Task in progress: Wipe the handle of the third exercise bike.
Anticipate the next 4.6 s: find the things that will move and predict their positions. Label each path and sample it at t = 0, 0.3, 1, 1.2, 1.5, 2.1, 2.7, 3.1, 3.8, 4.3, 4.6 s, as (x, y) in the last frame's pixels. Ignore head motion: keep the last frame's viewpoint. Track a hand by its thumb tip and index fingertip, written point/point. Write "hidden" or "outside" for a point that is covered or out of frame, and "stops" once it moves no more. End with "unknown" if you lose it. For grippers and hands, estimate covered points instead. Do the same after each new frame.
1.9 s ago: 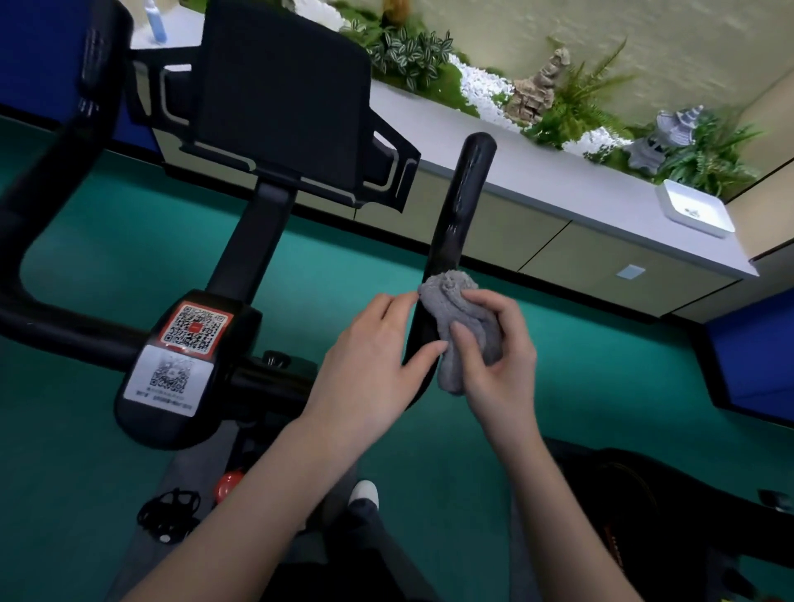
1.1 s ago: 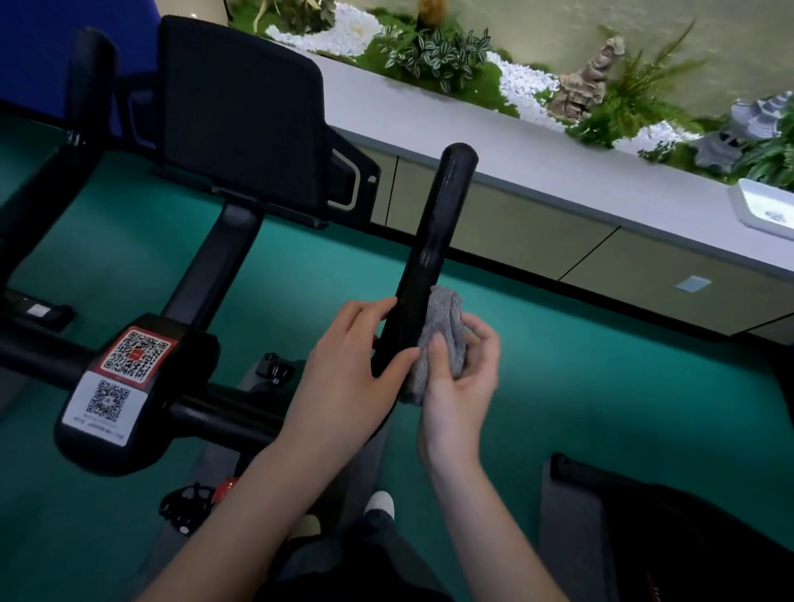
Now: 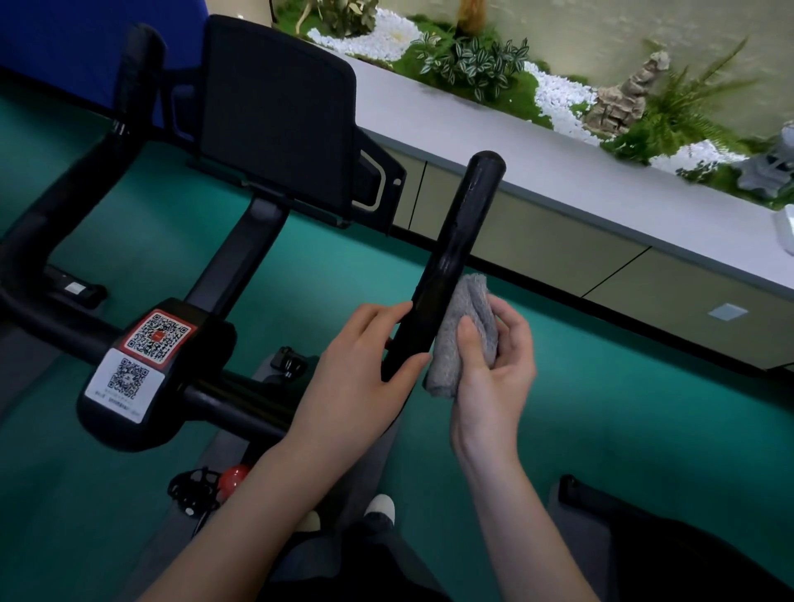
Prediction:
gray cleaning cloth: (462, 325) (505, 250) (410, 278) (427, 236) (396, 309) (438, 204) (508, 193) (504, 181) (523, 169) (474, 277) (469, 273)
left hand: (427, 352)/(420, 301) (429, 352)/(420, 300) (433, 353)/(408, 314) (432, 351)/(399, 297) (420, 360)/(379, 307) (448, 330)/(420, 278) (458, 302)/(431, 248) (458, 288)/(445, 225) (449, 282)/(444, 226) stops
right hand: (462, 322)/(481, 301) (496, 261)/(515, 234) (413, 270)/(390, 260) (436, 232)/(408, 216) (384, 301)/(368, 294) (455, 212)/(437, 186) (517, 208)/(519, 177) (509, 198)/(520, 166) (521, 185)/(549, 163) (469, 251)/(480, 227) (460, 236)/(471, 219)

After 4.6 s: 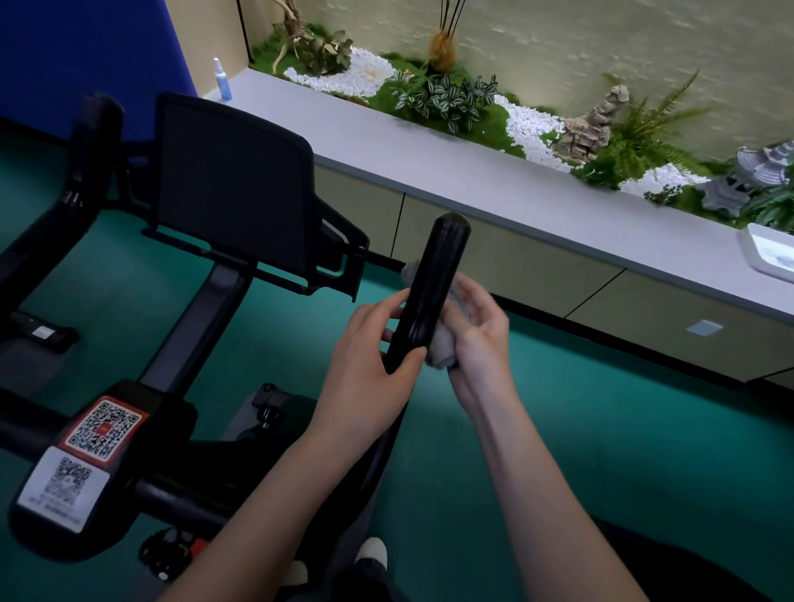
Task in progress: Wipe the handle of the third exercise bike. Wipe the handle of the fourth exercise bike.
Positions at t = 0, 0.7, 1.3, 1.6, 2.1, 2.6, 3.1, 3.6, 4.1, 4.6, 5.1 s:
gray cleaning cloth: (442, 330) (452, 208) (463, 201) (429, 207) (396, 252) (410, 189) (481, 230) (522, 410) (606, 574) outside outside
left hand: (421, 347)/(416, 285) (421, 345)/(413, 286) (422, 346)/(415, 286) (427, 349)/(410, 292) (420, 347)/(406, 299) (421, 347)/(408, 300) (422, 349)/(410, 301) (409, 375)/(405, 313) (536, 527)/(541, 462) outside/(682, 565) (660, 527)/(633, 464)
right hand: (431, 293)/(441, 276) (454, 213)/(427, 198) (466, 201)/(445, 184) (424, 203)/(410, 191) (399, 256)/(381, 255) (420, 186)/(394, 178) (476, 223)/(473, 213) (524, 401)/(531, 389) (606, 566)/(628, 570) outside outside

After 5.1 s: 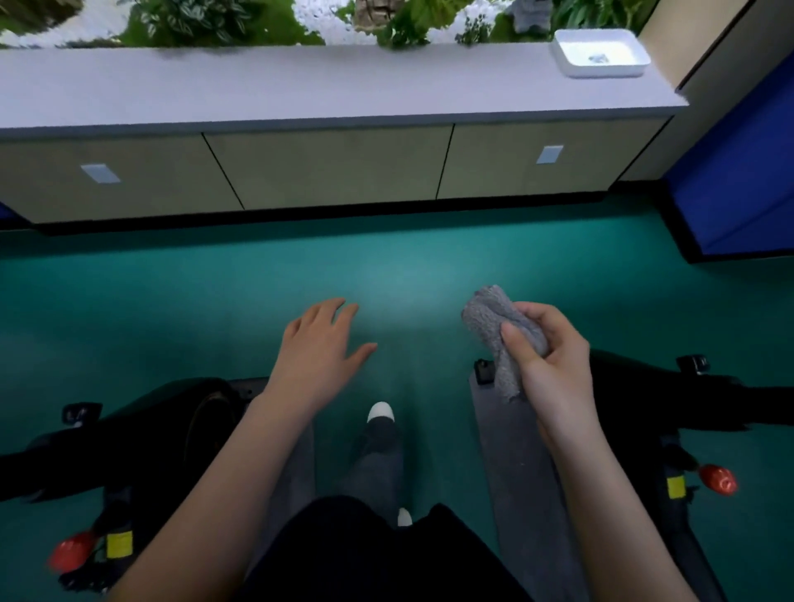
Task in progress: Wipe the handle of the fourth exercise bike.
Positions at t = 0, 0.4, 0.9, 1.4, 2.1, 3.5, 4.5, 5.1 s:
gray cleaning cloth: (500, 329) (471, 199) (439, 120) (425, 66) outside outside outside outside
left hand: (374, 339)/(353, 297) (373, 236)/(357, 209) (353, 173)/(323, 160) (356, 138)/(332, 136) (197, 43)/(170, 43) outside outside outside
right hand: (502, 327)/(505, 313) (472, 198)/(473, 182) (438, 120)/(435, 104) (422, 65)/(419, 53) outside outside outside outside

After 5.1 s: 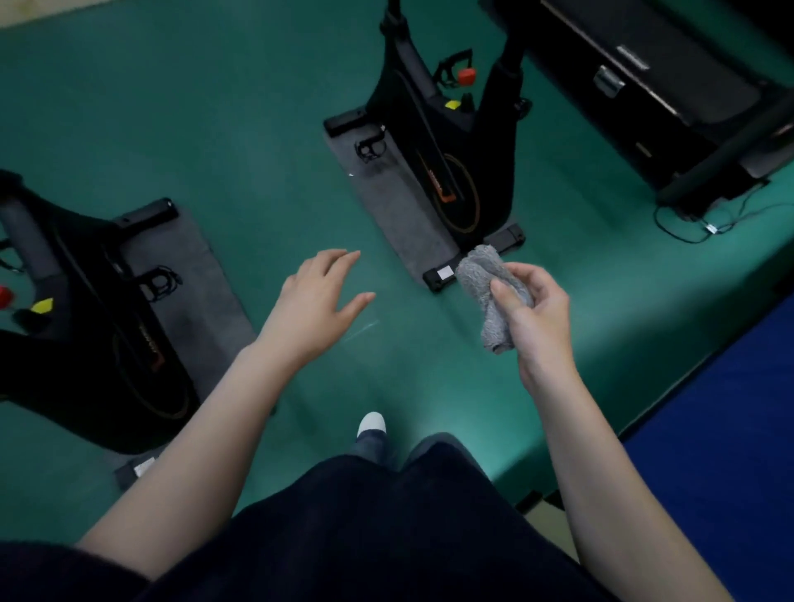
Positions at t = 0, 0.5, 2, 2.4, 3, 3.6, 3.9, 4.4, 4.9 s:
gray cleaning cloth: (491, 290) (392, 115) outside outside outside outside outside outside outside
left hand: (369, 292)/(353, 250) (291, 177)/(258, 155) outside outside outside outside outside outside outside
right hand: (491, 281)/(499, 268) (392, 111)/(392, 93) outside outside outside outside outside outside outside

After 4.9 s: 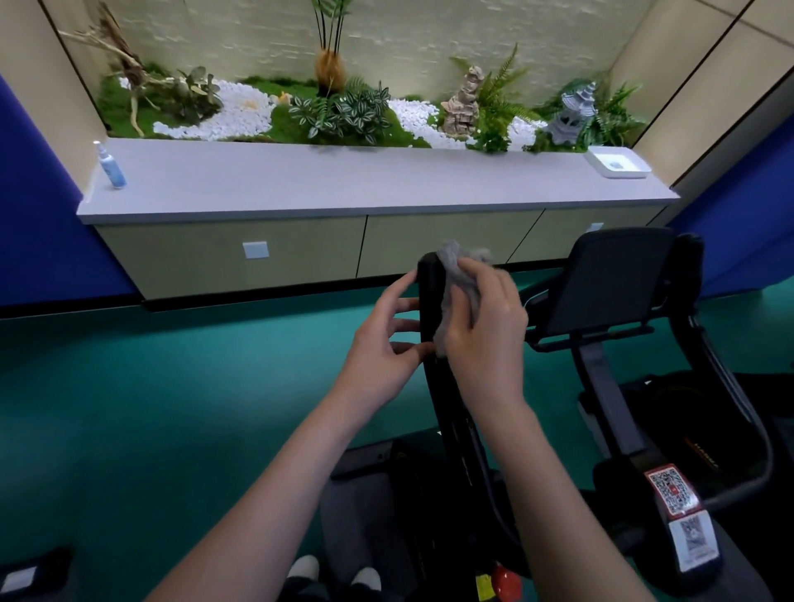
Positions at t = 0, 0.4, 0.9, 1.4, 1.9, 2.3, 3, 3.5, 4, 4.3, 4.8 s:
gray cleaning cloth: (457, 283) (434, 294) (454, 322) (453, 282) (448, 306) (451, 350) (411, 344) (389, 309) (389, 340) (405, 371) (472, 388)
left hand: (432, 343)/(417, 272) (426, 346)/(419, 279) (426, 347)/(418, 274) (424, 349)/(418, 275) (425, 350)/(417, 278) (427, 355)/(419, 285) (437, 381)/(421, 319) (446, 387)/(430, 348) (448, 399)/(435, 363) (440, 419)/(431, 380) (423, 386)/(413, 342)
right hand: (462, 290)/(461, 267) (447, 323)/(433, 299) (471, 336)/(466, 310) (458, 271)/(460, 254) (462, 286)/(445, 272) (460, 329)/(440, 321) (440, 356)/(415, 347) (402, 305)/(389, 301) (408, 341)/(396, 339) (433, 365)/(421, 371) (483, 394)/(472, 373)

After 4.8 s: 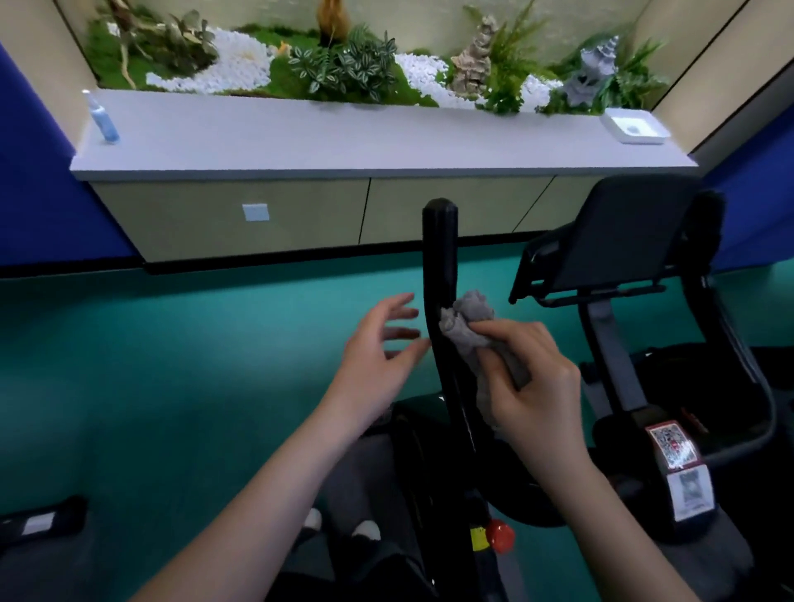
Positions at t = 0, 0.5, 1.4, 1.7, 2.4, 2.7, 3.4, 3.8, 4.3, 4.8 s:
gray cleaning cloth: (475, 340) (481, 341) (490, 402) (456, 410) (485, 388) (488, 380) (446, 348) (492, 475) (476, 556) (394, 353)
left hand: (424, 339)/(415, 294) (448, 288)/(455, 262) (451, 294)/(458, 277) (451, 295)/(457, 280) (451, 294)/(455, 278) (450, 294)/(456, 278) (449, 291)/(456, 274) (450, 288)/(456, 273) (452, 293)/(455, 279) (449, 295)/(453, 283)
right hand: (486, 346)/(476, 324) (488, 329)/(483, 308) (498, 403)/(481, 389) (474, 420)/(457, 417) (478, 361)/(466, 371) (491, 364)/(485, 346) (431, 356)/(455, 345) (489, 477)/(513, 483) (482, 555)/(503, 565) (418, 348)/(434, 350)

